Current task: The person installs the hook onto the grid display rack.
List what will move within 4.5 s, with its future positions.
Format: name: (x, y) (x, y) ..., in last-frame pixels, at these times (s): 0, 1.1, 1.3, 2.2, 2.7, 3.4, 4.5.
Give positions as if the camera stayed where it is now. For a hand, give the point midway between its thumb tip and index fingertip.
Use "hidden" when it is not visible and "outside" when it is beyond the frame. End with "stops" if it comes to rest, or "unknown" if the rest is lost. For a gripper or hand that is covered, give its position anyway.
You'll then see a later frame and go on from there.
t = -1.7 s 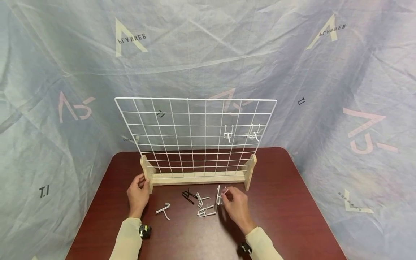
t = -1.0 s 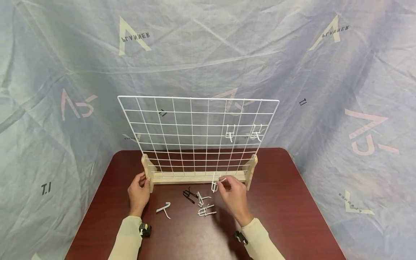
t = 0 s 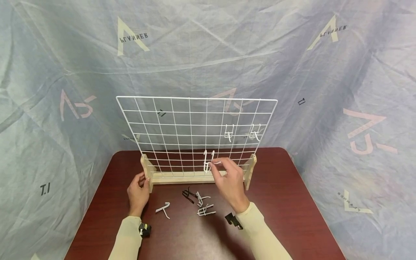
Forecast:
white wire hook: (209, 162) (198, 138) (197, 136) (197, 132) (197, 135) stops
right hand: (212, 164) (202, 141) (200, 137) (196, 138) (195, 142) (197, 147) (206, 172)

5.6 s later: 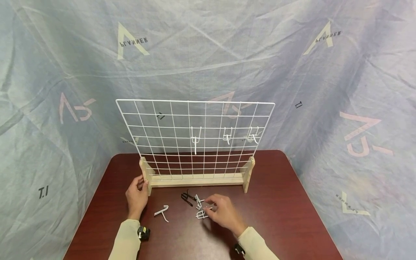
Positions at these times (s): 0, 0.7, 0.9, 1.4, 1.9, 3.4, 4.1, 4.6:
white wire hook: (203, 214) (203, 213) (204, 213) (203, 213) (202, 211) (186, 183) (177, 169) (170, 159)
right hand: (205, 207) (205, 212) (205, 212) (204, 211) (203, 208) (187, 182) (178, 171) (169, 163)

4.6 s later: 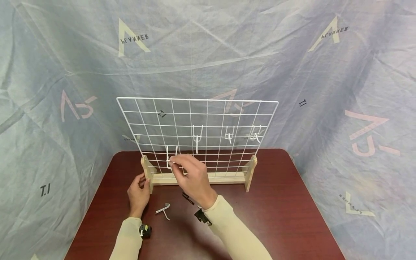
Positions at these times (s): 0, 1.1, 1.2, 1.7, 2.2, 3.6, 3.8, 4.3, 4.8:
white wire hook: (171, 158) (165, 141) (165, 139) (165, 130) (167, 131) (169, 138) stops
right hand: (170, 162) (163, 145) (162, 143) (162, 135) (162, 138) (169, 155) (174, 158) (184, 167) (193, 177)

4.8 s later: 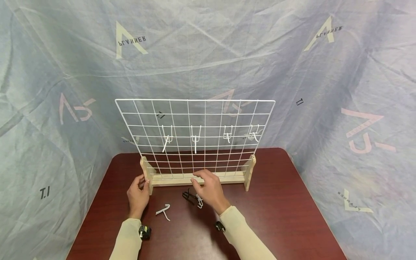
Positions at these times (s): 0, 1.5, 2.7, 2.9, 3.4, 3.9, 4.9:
black wire hook: (188, 196) (185, 195) (179, 193) (177, 190) (169, 181) (159, 173) (139, 151)
right hand: (193, 177) (185, 191) (177, 190) (175, 188) (168, 182) (158, 179) (136, 163)

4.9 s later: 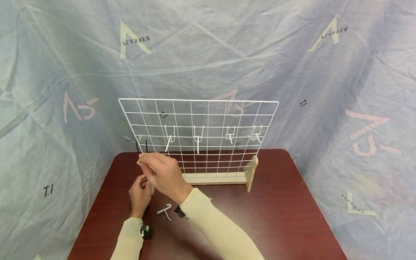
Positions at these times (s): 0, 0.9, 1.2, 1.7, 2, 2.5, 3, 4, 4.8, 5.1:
black wire hook: (142, 150) (134, 134) (134, 132) (138, 130) (138, 131) (140, 134) stops
right hand: (139, 162) (130, 147) (128, 143) (132, 141) (131, 143) (130, 146) (134, 149) (165, 164) (195, 178) (201, 188)

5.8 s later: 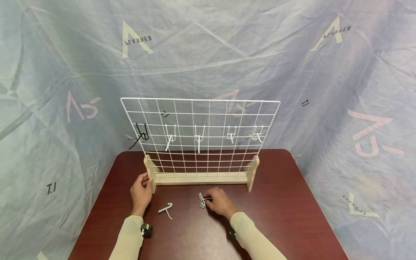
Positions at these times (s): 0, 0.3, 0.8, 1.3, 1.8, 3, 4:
short white wire hook: (203, 200) (202, 201) (203, 201) (204, 202) (206, 198) (211, 178) (214, 162)
right hand: (204, 200) (205, 203) (206, 203) (207, 200) (208, 198) (212, 180) (216, 166)

